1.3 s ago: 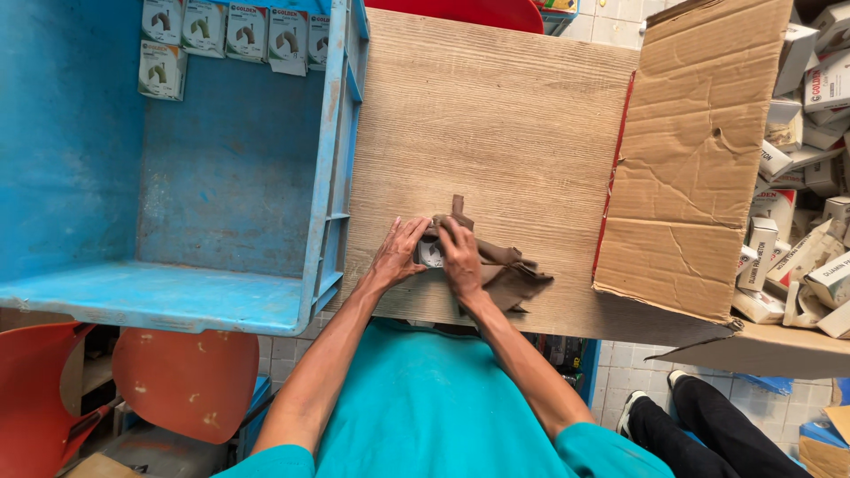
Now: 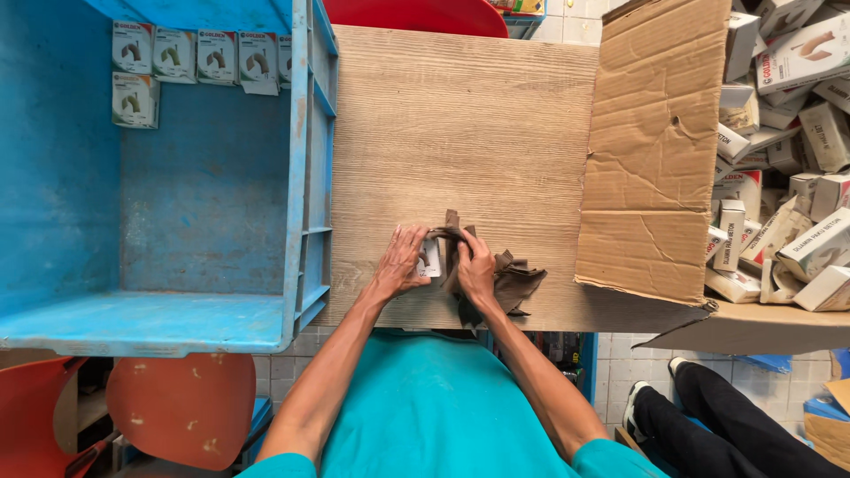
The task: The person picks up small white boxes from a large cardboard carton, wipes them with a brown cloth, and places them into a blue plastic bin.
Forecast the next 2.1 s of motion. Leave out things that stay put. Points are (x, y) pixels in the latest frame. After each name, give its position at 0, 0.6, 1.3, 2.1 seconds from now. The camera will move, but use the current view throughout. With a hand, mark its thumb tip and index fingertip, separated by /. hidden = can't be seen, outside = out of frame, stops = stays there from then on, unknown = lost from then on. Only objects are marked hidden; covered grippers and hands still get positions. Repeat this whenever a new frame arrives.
small white printed box: (428, 256) (420, 259) (419, 253) (99, 103)
brown cloth: (497, 274) (485, 273) (489, 256) (489, 256)
left hand: (429, 285)/(428, 228) (423, 283)/(421, 230) (416, 282)/(410, 226) (114, 144)/(18, 65)
right hand: (461, 245)/(459, 230) (431, 255)/(425, 233) (425, 260)/(432, 229) (140, 149)/(135, 83)

